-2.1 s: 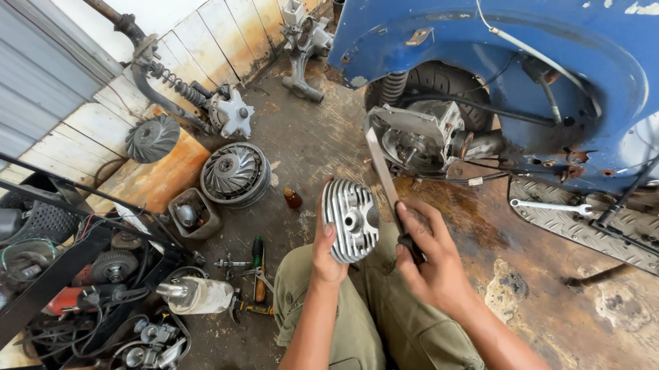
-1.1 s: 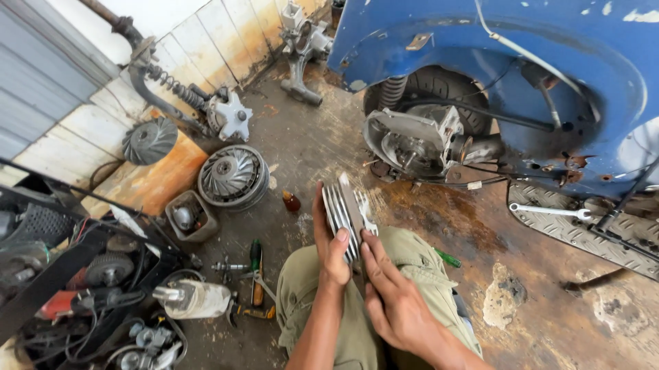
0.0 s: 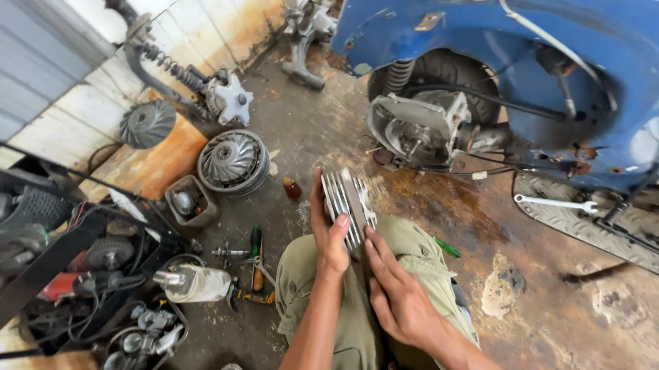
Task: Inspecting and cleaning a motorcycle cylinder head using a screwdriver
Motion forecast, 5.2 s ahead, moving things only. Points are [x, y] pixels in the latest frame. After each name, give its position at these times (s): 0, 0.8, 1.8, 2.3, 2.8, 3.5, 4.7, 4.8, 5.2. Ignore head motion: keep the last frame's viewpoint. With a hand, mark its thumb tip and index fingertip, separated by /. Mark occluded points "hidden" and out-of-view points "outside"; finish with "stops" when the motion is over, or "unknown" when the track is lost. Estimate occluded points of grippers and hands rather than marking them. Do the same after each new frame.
flat metal file with black and yellow handle: [362, 228] [420, 214] [353, 235] [356, 220] [355, 224] [356, 204] [359, 212] [362, 229] [360, 211]
left hand: [347, 219]/[322, 172] [331, 230]/[315, 175] [333, 228]/[314, 175] [337, 230]/[316, 175] [336, 224]/[312, 173] [344, 226]/[319, 174] [343, 225]/[318, 172] [340, 222]/[317, 167] [343, 226]/[320, 171]
right hand: [374, 288]/[366, 242] [417, 252]/[422, 210] [364, 291]/[356, 249] [366, 281]/[359, 236] [367, 281]/[358, 239] [369, 263]/[360, 221] [368, 273]/[362, 231] [371, 287]/[364, 245] [371, 268]/[363, 226]

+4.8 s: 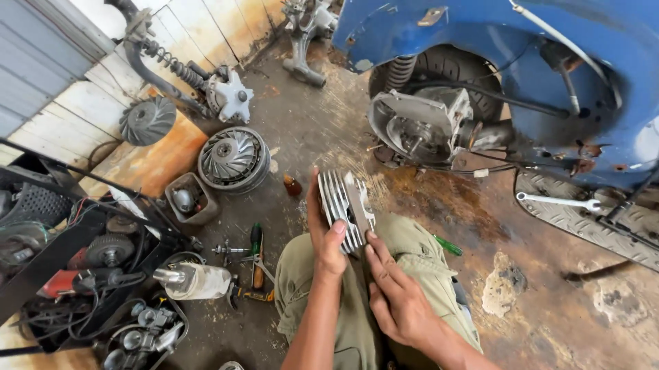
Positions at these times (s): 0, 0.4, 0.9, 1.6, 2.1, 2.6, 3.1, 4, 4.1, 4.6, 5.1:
finned silver cylinder head: [344, 212] [343, 214] [346, 211] [342, 209] [344, 214] [347, 219] [343, 229] [346, 233] [347, 232] [353, 221] [350, 222]
flat metal file with black and yellow handle: [364, 232] [362, 215] [366, 229] [358, 210] [363, 238] [368, 209] [427, 217] [389, 195] [383, 206] [390, 204] [381, 207]
left hand: [342, 226]/[319, 171] [345, 230]/[322, 175] [343, 225]/[322, 172] [344, 229]/[321, 176] [345, 228]/[320, 173] [349, 236]/[323, 178] [316, 249]/[326, 193] [312, 257]/[330, 220] [321, 247]/[329, 187] [318, 224]/[320, 185] [367, 238]/[321, 183]
right hand: [373, 291]/[366, 249] [373, 272]/[365, 230] [376, 289]/[368, 245] [374, 277]/[363, 233] [374, 294]/[365, 253] [382, 262]/[371, 223] [424, 258]/[430, 219] [379, 249]/[377, 209] [378, 246]/[373, 210] [384, 233]/[385, 198] [384, 229]/[373, 193]

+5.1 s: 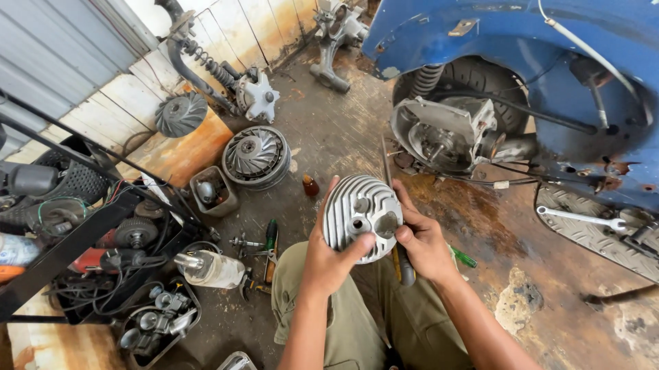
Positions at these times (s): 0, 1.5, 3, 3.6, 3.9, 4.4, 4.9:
finned silver cylinder head: [362, 219] [368, 230] [371, 235] [373, 239] [371, 238] [369, 240] [375, 240]
flat metal file with black and yellow handle: [394, 208] [393, 238] [392, 227] [395, 232] [392, 223] [432, 215] [435, 222]
left hand: [378, 236]/[338, 179] [346, 224]/[350, 186] [354, 231]/[355, 189] [357, 235]/[357, 194] [351, 229]/[350, 198] [342, 227]/[353, 191] [345, 231]/[359, 191]
right hand: [396, 230]/[388, 194] [403, 287]/[395, 245] [403, 279]/[390, 237] [406, 284]/[393, 242] [403, 270]/[389, 232] [437, 262]/[428, 225] [431, 268]/[438, 228]

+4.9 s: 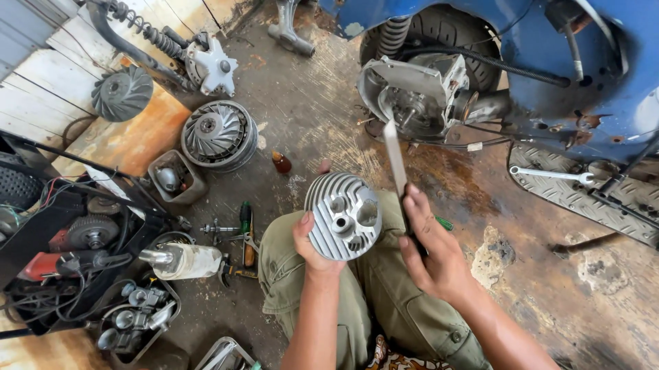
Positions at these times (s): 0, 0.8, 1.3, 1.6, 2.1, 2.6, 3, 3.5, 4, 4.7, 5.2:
flat metal file with black and yellow handle: [403, 192] [371, 203] [362, 207] [361, 207] [369, 225] [364, 209] [362, 217] [365, 206] [371, 221] [374, 219] [371, 225]
left hand: [310, 211]/[322, 165] [316, 205]/[332, 176] [318, 210]/[323, 170] [323, 210]/[321, 171] [324, 211]/[321, 166] [323, 212]/[319, 169] [319, 209]/[318, 183] [327, 202]/[317, 163] [323, 205]/[319, 164] [328, 211]/[321, 168] [324, 207]/[319, 164]
right hand: [402, 240]/[406, 198] [387, 253]/[375, 211] [378, 258]/[365, 215] [372, 250]/[357, 214] [383, 271]/[372, 232] [380, 259]/[366, 216] [377, 265]/[362, 224] [378, 251]/[363, 214] [384, 267]/[374, 226] [384, 267]/[376, 226] [385, 272]/[375, 232]

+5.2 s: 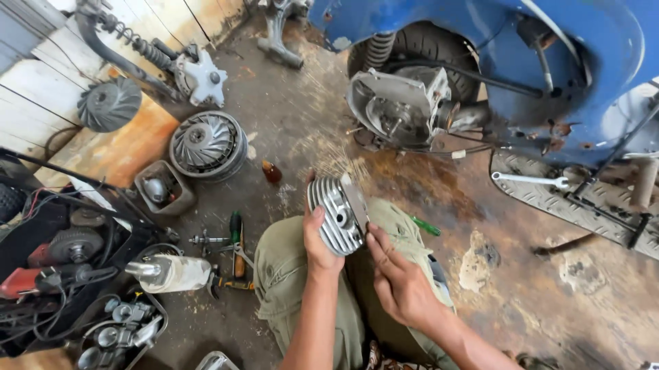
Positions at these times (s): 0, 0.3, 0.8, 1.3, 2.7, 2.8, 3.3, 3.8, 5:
flat metal file with black and yellow handle: [367, 229] [368, 232] [359, 205] [364, 216] [369, 227] [366, 221] [422, 206] [401, 214] [396, 211]
left hand: [320, 213]/[313, 171] [322, 216]/[315, 174] [326, 218]/[313, 177] [326, 218]/[316, 173] [332, 214]/[318, 172] [331, 215]/[317, 173] [301, 211]/[316, 176] [295, 202]/[316, 172] [306, 203]/[317, 175]
right hand: [380, 276]/[370, 236] [380, 278]/[369, 239] [373, 251]/[357, 213] [379, 262]/[368, 222] [376, 270]/[366, 233] [377, 263]/[366, 227] [424, 235]/[422, 201] [402, 254]/[401, 221] [406, 247]/[403, 205]

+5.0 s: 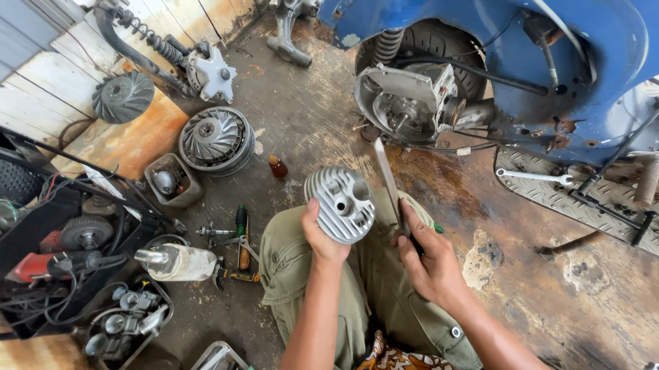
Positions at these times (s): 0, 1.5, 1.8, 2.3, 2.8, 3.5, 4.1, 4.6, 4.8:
finned silver cylinder head: [340, 205] [320, 201] [321, 201] [323, 202] [322, 203] [323, 209] [324, 203] [324, 207] [326, 210]
flat metal file with black and yellow handle: [397, 206] [360, 210] [359, 215] [355, 224] [353, 225] [360, 210] [354, 226] [355, 228] [364, 211]
left hand: [310, 197]/[322, 172] [308, 220]/[288, 184] [307, 221]/[286, 182] [311, 222]/[299, 183] [307, 222]/[311, 193] [317, 232]/[290, 187] [312, 225]/[296, 184] [319, 226]/[292, 178] [320, 232]/[292, 183]
right hand: [407, 241]/[405, 201] [369, 260]/[358, 213] [367, 263]/[356, 219] [362, 273]/[353, 229] [361, 275]/[350, 230] [365, 259]/[361, 211] [363, 274]/[352, 229] [363, 282]/[353, 235] [367, 259]/[366, 212]

